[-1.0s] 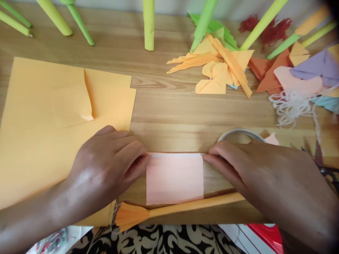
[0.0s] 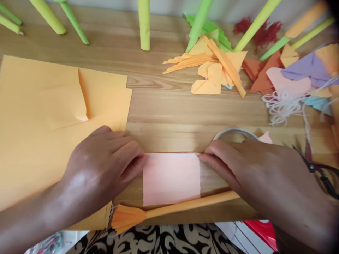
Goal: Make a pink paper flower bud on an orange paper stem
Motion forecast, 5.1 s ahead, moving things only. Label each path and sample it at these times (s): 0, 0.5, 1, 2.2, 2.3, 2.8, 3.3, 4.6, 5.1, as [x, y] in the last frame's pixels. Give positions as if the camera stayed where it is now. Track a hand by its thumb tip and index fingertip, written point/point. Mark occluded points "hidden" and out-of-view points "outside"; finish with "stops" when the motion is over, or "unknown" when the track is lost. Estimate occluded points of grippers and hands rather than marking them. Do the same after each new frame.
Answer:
pink paper rectangle: [172, 179] [172, 179] [172, 180] [171, 178] [171, 180] [169, 198] [176, 194] [164, 191] [169, 201]
black scissors: [319, 173] [319, 173] [319, 173] [319, 173] [319, 173] [319, 173] [319, 173] outside [247, 217]
left hand: [140, 150]/[130, 166] [141, 151]/[129, 166] [141, 150]/[129, 166] [140, 145]/[130, 148] [150, 155]/[145, 150] [197, 173]/[190, 170] [152, 170]/[143, 166] [190, 160]/[181, 160] [200, 169]/[186, 168]
right hand: [210, 151]/[219, 158] [209, 152]/[221, 161] [211, 151]/[220, 161] [202, 151]/[212, 154] [203, 154]/[214, 155] [217, 174]/[220, 163] [218, 166]/[222, 154] outside/[329, 202] outside/[219, 226]

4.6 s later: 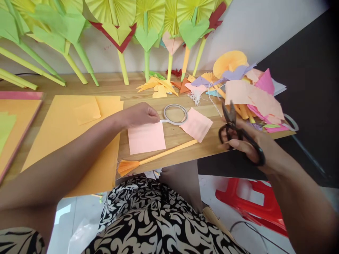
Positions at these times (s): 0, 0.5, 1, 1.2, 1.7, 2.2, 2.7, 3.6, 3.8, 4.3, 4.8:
pink paper rectangle: [147, 138] [149, 138] [149, 137] [148, 137] [147, 138] [149, 140] [150, 140] [165, 125] [163, 125] [144, 118] [147, 132]
black scissors: [237, 134] [190, 141] [180, 139] [179, 140] [189, 138] [200, 126] [200, 131] [299, 116] [220, 104] [190, 103] [158, 110]
roll of white tape: [175, 114] [175, 114] [175, 114] [175, 114] [175, 114] [178, 108] [175, 112] [182, 110] [178, 110] [178, 97] [178, 98]
left hand: [157, 122]/[154, 127] [160, 122]/[156, 126] [162, 121]/[157, 126] [163, 121]/[157, 126] [161, 123]/[155, 125] [156, 126]/[159, 127] [166, 129]/[170, 127] [175, 109]/[176, 111] [171, 109]/[172, 109] [147, 101]/[148, 100] [149, 107]/[151, 104]
right hand: [223, 137]/[217, 124] [178, 132]/[176, 145] [165, 134]/[175, 149] [165, 135]/[175, 150] [180, 125]/[173, 134] [187, 124]/[182, 119] [192, 110]/[179, 126] [272, 104]/[229, 97] [199, 110]/[203, 92] [185, 108]/[181, 100] [147, 116]/[154, 101]

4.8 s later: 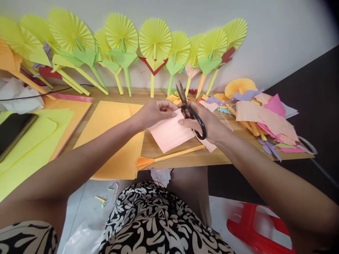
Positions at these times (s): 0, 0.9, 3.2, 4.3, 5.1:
pink paper rectangle: [172, 132] [169, 134] [176, 122] [176, 140] [166, 111]
orange paper stem: [171, 156] [171, 156] [171, 156] [176, 162] [165, 149]
black scissors: [190, 113] hidden [258, 142] stops
left hand: [176, 114]/[176, 112] [161, 126]/[160, 130] [169, 118]/[167, 123] [164, 159]/[162, 164] [178, 131]/[175, 110]

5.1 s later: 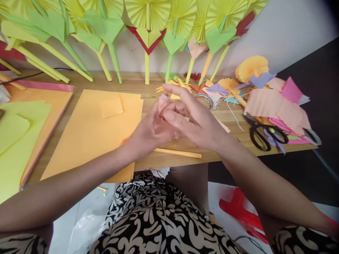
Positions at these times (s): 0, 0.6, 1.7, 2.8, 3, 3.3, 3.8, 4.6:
pink paper rectangle: [164, 104] [177, 123] [171, 142] [169, 142] stops
orange paper stem: [163, 150] [163, 150] [176, 147] [165, 153] [166, 153] [167, 155] [167, 156] [170, 155]
left hand: [180, 129]/[175, 102] [149, 121]/[150, 101] [165, 146]/[164, 146] [147, 154]/[152, 153] [148, 152]/[160, 149] [144, 151]/[158, 147] [154, 158]/[156, 156] [155, 158]/[159, 153]
right hand: [166, 114]/[161, 90] [189, 126]/[190, 104] [187, 149]/[178, 145] [181, 157]/[176, 156] [181, 157]/[176, 156] [181, 159]/[177, 158] [182, 160]/[177, 157] [185, 159]/[182, 159]

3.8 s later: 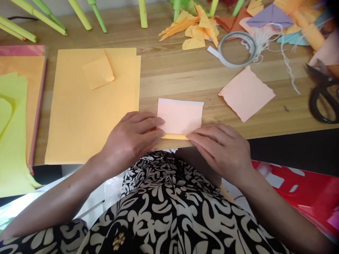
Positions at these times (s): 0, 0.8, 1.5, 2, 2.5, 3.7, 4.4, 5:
pink paper rectangle: [180, 118] [179, 118] [178, 117] [178, 119] [180, 123] [176, 115] [176, 114] [175, 111]
orange paper stem: [176, 137] [181, 134] [179, 132] [180, 133] [185, 140] [177, 130] [179, 126] [174, 124]
left hand: [159, 139]/[162, 136] [160, 138]/[166, 132] [158, 136]/[163, 137] [160, 139]/[163, 139] [169, 146]/[167, 141] [165, 128]/[164, 133] [164, 125]/[163, 131] [145, 119]/[153, 120]
right hand: [197, 139]/[189, 136] [200, 139]/[196, 138] [201, 142]/[197, 138] [203, 145]/[196, 142] [200, 144]/[198, 144] [192, 136]/[182, 134] [195, 136]/[186, 135] [189, 127]/[178, 127]

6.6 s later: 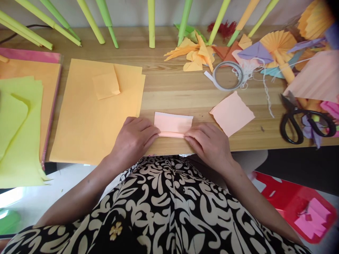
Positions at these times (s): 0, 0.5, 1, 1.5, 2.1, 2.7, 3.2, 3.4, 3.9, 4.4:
pink paper rectangle: [173, 125] [173, 126] [174, 125] [174, 127] [173, 126] [174, 125] [172, 124] [162, 119] [158, 121] [160, 122]
orange paper stem: [175, 134] [174, 135] [173, 134] [174, 136] [174, 133] [175, 129] [177, 128] [143, 122] stops
left hand: [157, 133]/[157, 135] [158, 132]/[157, 136] [160, 129]/[157, 133] [160, 135]/[159, 134] [159, 133]/[165, 133] [161, 130]/[167, 128] [164, 138]/[174, 130] [165, 139]/[174, 130] [163, 138]/[172, 133] [164, 137]/[167, 135]
right hand: [186, 136]/[185, 136] [188, 136]/[185, 136] [182, 137]/[176, 134] [181, 137]/[176, 135] [182, 133]/[182, 136] [186, 131]/[181, 131] [183, 123]/[180, 125] [168, 120]/[165, 121] [162, 116]/[163, 121] [159, 115]/[163, 118]

